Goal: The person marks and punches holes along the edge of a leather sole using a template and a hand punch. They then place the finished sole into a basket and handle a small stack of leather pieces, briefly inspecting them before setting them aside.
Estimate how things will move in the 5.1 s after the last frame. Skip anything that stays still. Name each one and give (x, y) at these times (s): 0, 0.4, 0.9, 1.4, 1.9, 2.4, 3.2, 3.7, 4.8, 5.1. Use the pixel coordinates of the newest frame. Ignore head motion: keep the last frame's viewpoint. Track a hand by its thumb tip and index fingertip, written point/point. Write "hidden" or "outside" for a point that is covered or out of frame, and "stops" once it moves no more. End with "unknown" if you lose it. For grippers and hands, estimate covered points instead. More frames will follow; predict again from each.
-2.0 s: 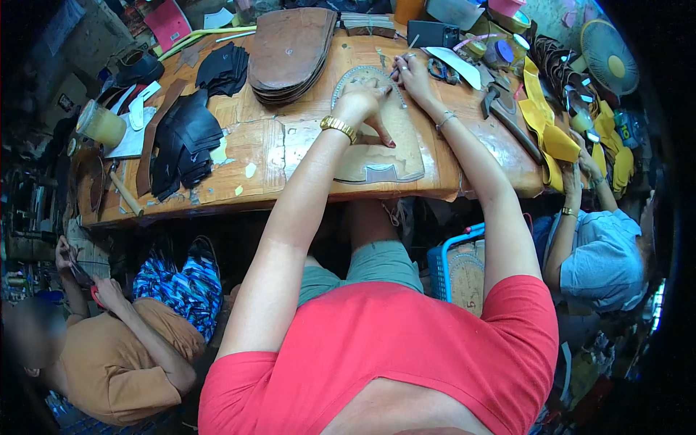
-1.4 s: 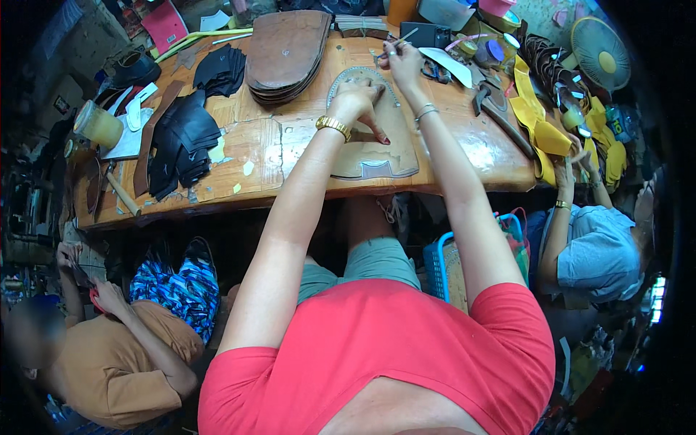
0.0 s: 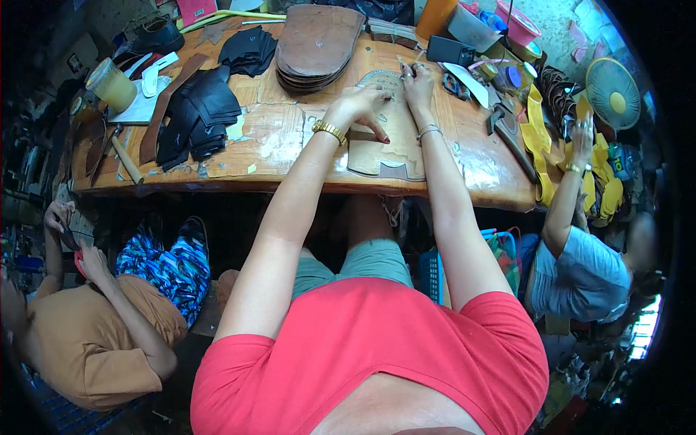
thin marking pen: (414, 62) (411, 58) (411, 63) (408, 59) (396, 62) (399, 56) (397, 56) (397, 56) (392, 56) (391, 56)
left hand: (382, 143)/(388, 95) (386, 147)/(389, 97) (384, 145)/(388, 95) (385, 145)/(388, 97) (383, 144)/(386, 97) (382, 144)/(387, 96) (381, 142)/(384, 98) (383, 144)/(385, 99) (386, 145)/(384, 113) (385, 152)/(382, 111)
right hand: (405, 66)/(407, 69) (404, 62)/(405, 67) (403, 62)/(403, 65) (398, 60)/(400, 65) (392, 58)/(395, 59) (391, 58)/(392, 61) (385, 59)/(386, 62) (385, 59)/(386, 63) (377, 59)/(379, 62) (377, 60)/(377, 64)

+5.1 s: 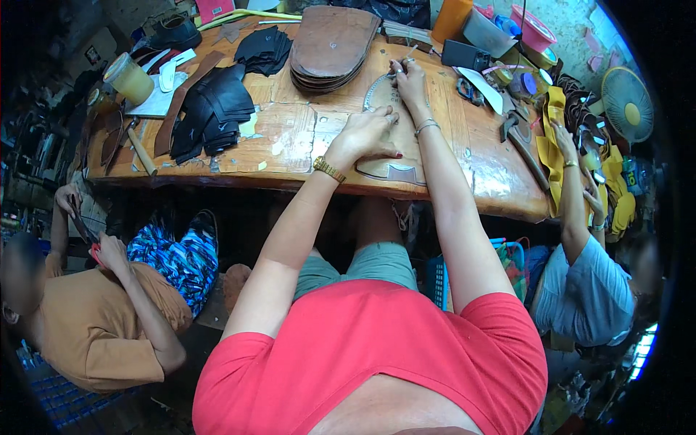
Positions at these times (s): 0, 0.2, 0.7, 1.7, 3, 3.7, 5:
thin marking pen: (406, 60) (398, 58) (408, 63) (398, 61) (391, 67) (389, 70) (382, 77)
right hand: (392, 63)/(392, 67) (388, 63)/(391, 65) (394, 66)/(394, 67) (386, 66)/(386, 69) (381, 70)/(382, 72) (380, 72)/(381, 75) (376, 74)/(377, 79)

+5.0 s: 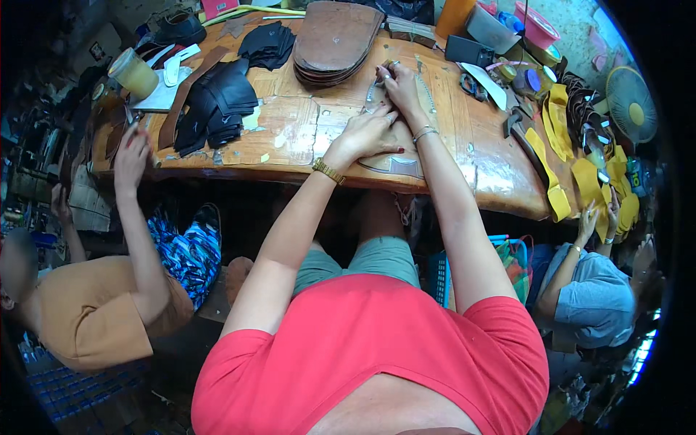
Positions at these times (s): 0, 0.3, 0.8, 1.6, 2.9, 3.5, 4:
tan cardboard template: (399, 121) (399, 121) (399, 121) (399, 121) (399, 121) (405, 120) (450, 115)
thin marking pen: (385, 72) (386, 77) (383, 72) (381, 75) (442, 57) (444, 93) hidden
right hand: (379, 68)/(380, 74) (380, 68)/(379, 74) (375, 70)/(379, 74) (370, 75)/(375, 78) (425, 53)/(419, 56) (426, 94)/(430, 88) (484, 106)/(494, 98)

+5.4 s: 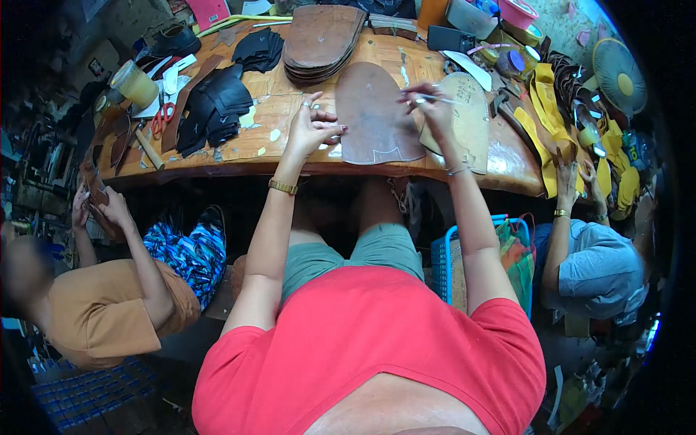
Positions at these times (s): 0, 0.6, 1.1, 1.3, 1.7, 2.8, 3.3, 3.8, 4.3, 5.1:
thin marking pen: (433, 98) (377, 97) (394, 89) (434, 94) (491, 138) (488, 142) (482, 128) hidden hidden hidden
brown rounded leather piece: (375, 114) (372, 117) (371, 115) (378, 115) (342, 86) (311, 35) (322, 38) stops
brown rounded leather piece: (238, 275) (238, 275) (238, 275) (238, 275) (238, 275) (238, 275) (238, 275) (238, 275) (245, 309) (238, 216)
left hand: (344, 127)/(320, 95) (345, 129)/(327, 100) (354, 137)/(333, 99) (356, 135)/(334, 91) (300, 25)/(325, 12) (365, 17)/(368, 14) (254, 130)/(257, 116) (258, 280)/(237, 263) (260, 276)/(238, 255) (231, 190)/(229, 170)
right hand: (411, 94)/(406, 93) (359, 101)/(366, 104) (377, 90)/(377, 93) (426, 92)/(425, 91) (475, 124)/(472, 125) (466, 127)/(463, 127) (481, 113)/(474, 105) (482, 103)/(470, 100) (477, 104)/(470, 100) (474, 108)/(470, 106)

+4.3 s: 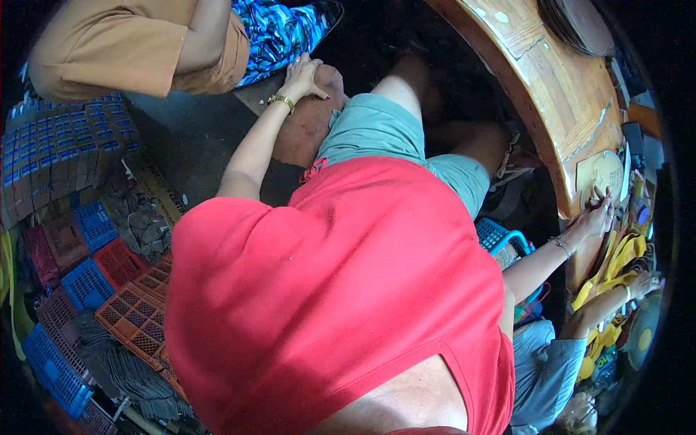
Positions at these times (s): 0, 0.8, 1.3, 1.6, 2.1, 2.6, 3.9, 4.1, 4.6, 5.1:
thin marking pen: hidden hidden (588, 225) (595, 222) (599, 212) (608, 214) (598, 147) (600, 151) (611, 212) (620, 228)
brown rounded leather piece: (309, 116) (465, 35) (599, 126) (601, 128) (600, 135) (601, 133) (589, 125) (589, 127) (595, 130) (594, 131)
left hand: (323, 96)/(320, 62) (512, 18)/(533, 8) (546, 102)/(547, 75) (535, 87)/(543, 66) (543, 107)/(554, 88) (549, 108)/(558, 90) (551, 112)/(558, 94) stops
right hand: (609, 196)/(607, 187) (609, 197)/(607, 191) (582, 206)/(592, 214) (591, 204)/(595, 216) (593, 194)/(599, 206) (607, 208)/(608, 214) (595, 141)/(592, 142) (598, 144)/(593, 144) (615, 207)/(614, 205) (616, 209)/(623, 214)

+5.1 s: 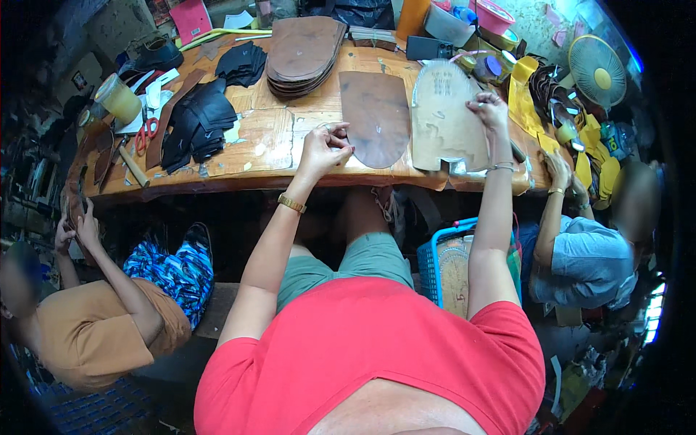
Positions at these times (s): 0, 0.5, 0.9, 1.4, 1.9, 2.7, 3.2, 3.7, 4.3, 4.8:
tan cardboard template: (447, 117) (455, 105) (388, 116) (373, 112) stops
thin marking pen: (486, 104) (453, 86) (423, 86) (419, 128) (421, 132) (420, 138) stops
left hand: (352, 149)/(346, 128) (330, 120)/(307, 84) (359, 113)/(351, 85) (364, 136)/(342, 108) (354, 167)/(344, 113) (358, 167)/(352, 111) (357, 167)/(349, 109) (358, 167)/(349, 116) (356, 165)/(349, 114) (358, 154)/(349, 115)
right hand: (469, 103)/(475, 96) (430, 79)/(427, 76) (402, 61)/(398, 53) (400, 132)/(411, 122) (398, 139)/(409, 122) (395, 161)/(408, 133) stops

